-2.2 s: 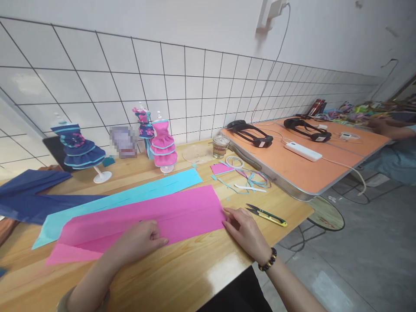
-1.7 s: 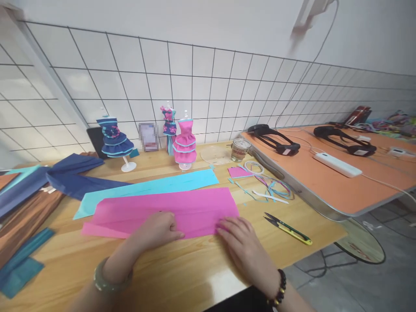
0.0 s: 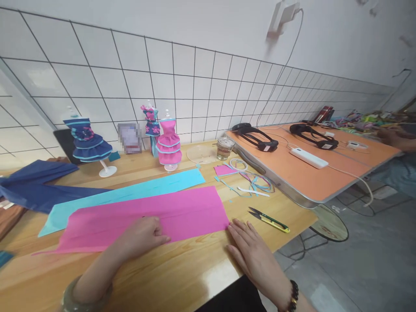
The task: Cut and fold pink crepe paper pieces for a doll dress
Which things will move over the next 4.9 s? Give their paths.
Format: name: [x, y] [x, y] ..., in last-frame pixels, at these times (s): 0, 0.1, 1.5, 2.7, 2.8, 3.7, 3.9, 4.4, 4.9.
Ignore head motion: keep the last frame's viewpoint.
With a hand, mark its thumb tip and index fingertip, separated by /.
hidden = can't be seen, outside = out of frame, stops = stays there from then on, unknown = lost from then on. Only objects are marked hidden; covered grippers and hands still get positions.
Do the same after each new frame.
large pink crepe paper sheet: [153, 216] [153, 215] [159, 208] [164, 213] stops

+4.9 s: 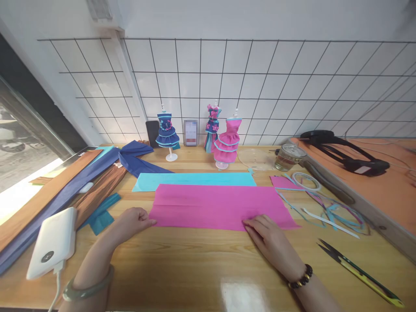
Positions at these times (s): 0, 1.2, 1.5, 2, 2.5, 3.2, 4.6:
left hand: [155, 220]/[139, 223] [154, 220]/[138, 221] [154, 220]/[137, 222] [149, 215]/[141, 218] [226, 280]/[219, 233] [181, 250]/[175, 221] [205, 257]/[198, 227]
right hand: [249, 229]/[242, 224] [234, 238]/[227, 234] [238, 237]/[221, 229] [233, 240]/[219, 230] [232, 241]/[219, 231] [233, 239]/[218, 232] [276, 240]/[266, 229]

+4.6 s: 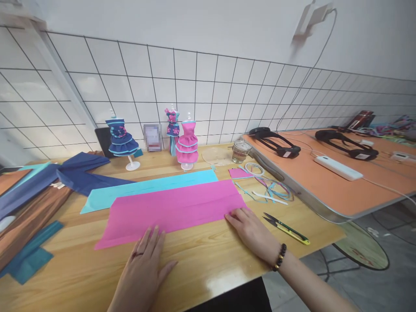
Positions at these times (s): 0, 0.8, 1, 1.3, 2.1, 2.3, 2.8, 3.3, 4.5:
left hand: [173, 261]/[164, 233] [135, 235]/[137, 228] [122, 239]/[122, 241] [118, 240]/[110, 250] [112, 244]/[100, 255] [108, 245]/[101, 253] [109, 245]/[102, 251] [107, 247]/[104, 248] [136, 270]/[131, 245]
right hand: [233, 224]/[225, 217] [244, 213]/[238, 208] [244, 214]/[238, 209] [243, 215]/[239, 208] [243, 215]/[238, 207] [244, 215]/[238, 206] [176, 255]/[164, 239] [122, 288]/[123, 255] [137, 287]/[139, 252]

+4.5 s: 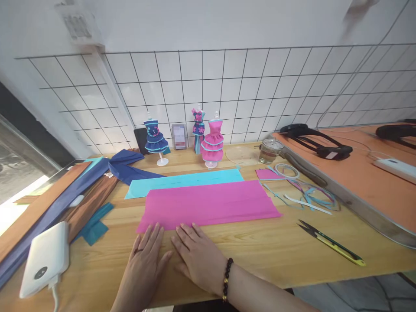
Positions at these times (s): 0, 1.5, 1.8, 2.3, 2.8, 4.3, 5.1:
large pink crepe paper sheet: [208, 204] [206, 203] [207, 204] [208, 205] [210, 204] [225, 199] [240, 211]
right hand: [172, 266]/[172, 237] [277, 238]/[271, 216] [279, 238]/[272, 215] [278, 240]/[272, 216] [277, 240]/[271, 217] [265, 209]/[257, 198] [259, 203]/[256, 196]

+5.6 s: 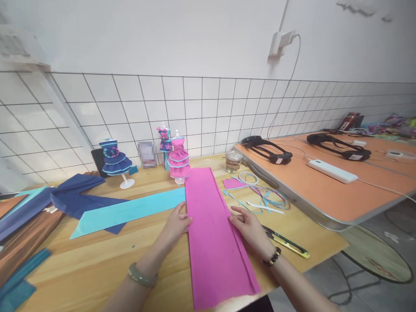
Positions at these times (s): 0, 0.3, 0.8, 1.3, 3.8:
large pink crepe paper sheet: [211, 224] [210, 223] [211, 223] [210, 220] [209, 237]
left hand: [197, 216]/[188, 202] [193, 213]/[191, 199] [225, 236]/[230, 238] unknown
right hand: [230, 217]/[230, 209] [236, 234]/[235, 219] [246, 257]/[240, 236] [247, 257]/[242, 243] unknown

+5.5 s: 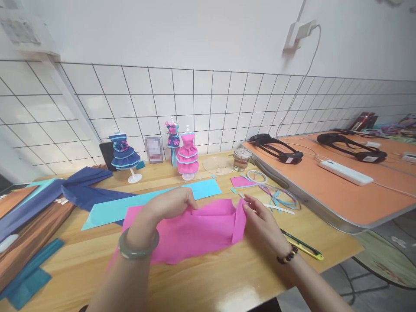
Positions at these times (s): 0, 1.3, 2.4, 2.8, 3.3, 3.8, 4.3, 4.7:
large pink crepe paper sheet: [188, 231] [196, 221] [192, 212] [183, 216] [178, 221] [188, 212] [184, 215] [185, 218]
right hand: [245, 205]/[243, 196] [255, 205]/[251, 197] [256, 235]/[250, 234] [256, 231]/[249, 230] [257, 227]/[250, 223] [260, 227]/[252, 221] [249, 244]/[237, 235] [248, 246]/[238, 237]

